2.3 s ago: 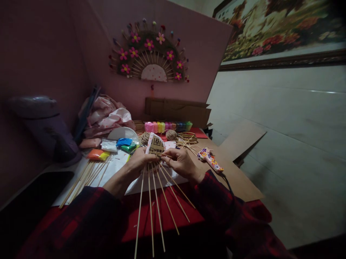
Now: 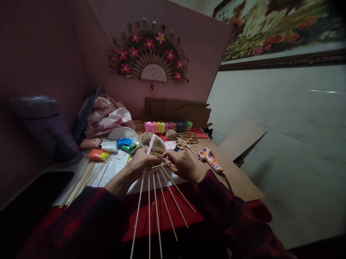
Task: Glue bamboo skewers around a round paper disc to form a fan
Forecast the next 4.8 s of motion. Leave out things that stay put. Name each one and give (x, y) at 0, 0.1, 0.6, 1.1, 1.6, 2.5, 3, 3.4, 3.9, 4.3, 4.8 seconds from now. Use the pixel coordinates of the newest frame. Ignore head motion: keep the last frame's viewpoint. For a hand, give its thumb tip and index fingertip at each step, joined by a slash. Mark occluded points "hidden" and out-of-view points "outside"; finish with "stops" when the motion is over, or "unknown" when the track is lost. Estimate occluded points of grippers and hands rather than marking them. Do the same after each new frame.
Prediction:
half-round paper disc with bamboo skewer ribs: (155, 160) (155, 161) (154, 159) (150, 154) (150, 153) (148, 148) (147, 145) (144, 145) (142, 138) (145, 138) (160, 136)
single bamboo skewer: (163, 165) (163, 166) (184, 151) (187, 148) (181, 150) (182, 148) (182, 150) (182, 153) (180, 157) (167, 170) (167, 170)
left hand: (161, 160)/(162, 156) (161, 161)/(162, 157) (160, 156)/(161, 153) (155, 150)/(154, 146) (155, 150)/(155, 147) (149, 145)/(149, 138) (145, 142)/(147, 136) (140, 140)/(147, 138) (136, 137)/(142, 133) (142, 137)/(151, 138) (160, 143)/(164, 148)
right hand: (165, 159)/(163, 159) (165, 160)/(164, 159) (173, 144)/(172, 145) (177, 139)/(178, 147) (168, 148)/(168, 151) (173, 143)/(172, 146) (175, 142)/(173, 145) (173, 144)/(173, 146) (171, 147)/(171, 148) (158, 153)/(155, 151) (167, 142)/(167, 156)

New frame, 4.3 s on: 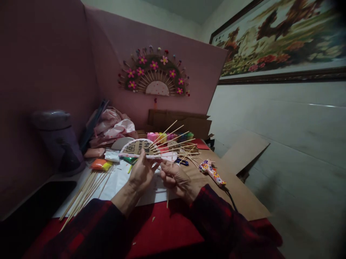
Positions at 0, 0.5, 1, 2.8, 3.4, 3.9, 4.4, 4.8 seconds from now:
half-round paper disc with bamboo skewer ribs: (149, 149) (162, 148) (169, 153) (189, 164) (185, 152) (184, 151) (181, 152) (172, 161)
single bamboo skewer: (169, 182) (168, 182) (179, 181) hidden hidden hidden (185, 180) (184, 184)
left hand: (146, 148)/(154, 149) (162, 155)/(166, 159) unknown
right hand: (160, 164)/(157, 162) (169, 153)/(169, 168) (177, 156)/(180, 163) (189, 161)/(181, 158) (189, 153)/(183, 154) (189, 152)/(189, 156) (187, 152)/(191, 160) (180, 160)/(184, 167)

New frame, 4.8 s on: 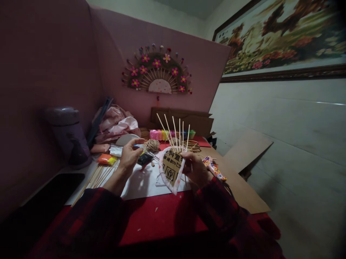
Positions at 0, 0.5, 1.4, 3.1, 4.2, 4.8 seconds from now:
half-round paper disc with bamboo skewer ribs: (174, 155) (171, 167) (170, 144) (154, 149) (158, 159) (161, 162)
floral hot glue gun: (213, 166) (213, 166) (213, 166) hidden (196, 156) (187, 163)
single bamboo skewer: (185, 177) (184, 174) (182, 170) hidden hidden hidden
left hand: (145, 149)/(144, 140) (134, 140)/(134, 143) (164, 150)/(167, 153) (151, 148)/(150, 146) (156, 151)/(157, 153) (161, 154)/(160, 156)
right hand: (182, 155)/(185, 161) (176, 164)/(177, 166) (173, 151)/(176, 158) unknown

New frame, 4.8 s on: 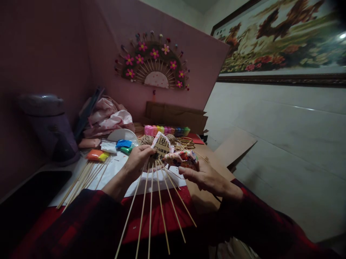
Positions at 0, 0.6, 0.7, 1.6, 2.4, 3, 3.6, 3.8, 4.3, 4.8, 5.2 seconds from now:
right hand: (178, 168)/(177, 166) (179, 169)/(177, 167) (179, 169)/(177, 167) (180, 168)/(178, 169) (183, 166)/(187, 176) (182, 174)/(175, 171) (183, 172)/(184, 178) (183, 172)/(186, 178) (182, 168)/(185, 178) stops

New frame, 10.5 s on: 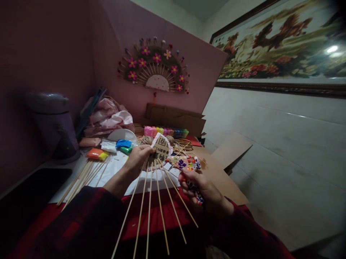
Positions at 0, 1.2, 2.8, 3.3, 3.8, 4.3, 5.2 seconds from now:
half-round paper disc with bamboo skewer ribs: (157, 159) (156, 158) (154, 156) (149, 151) (154, 151) (158, 152) (158, 155)
floral hot glue gun: (188, 165) (190, 164) (201, 165) (207, 168) stops
single bamboo skewer: hidden hidden hidden hidden (178, 160) (182, 146) (185, 150)
left hand: (157, 151)/(156, 152) (154, 150)/(156, 149) (152, 147)/(154, 144) (146, 143)/(148, 141) unknown
right hand: (184, 167)/(180, 180) (185, 170)/(181, 177) (202, 170)/(201, 164) (176, 171)/(173, 174) (182, 160)/(184, 161) (178, 143)/(179, 144) (181, 148)/(180, 150)

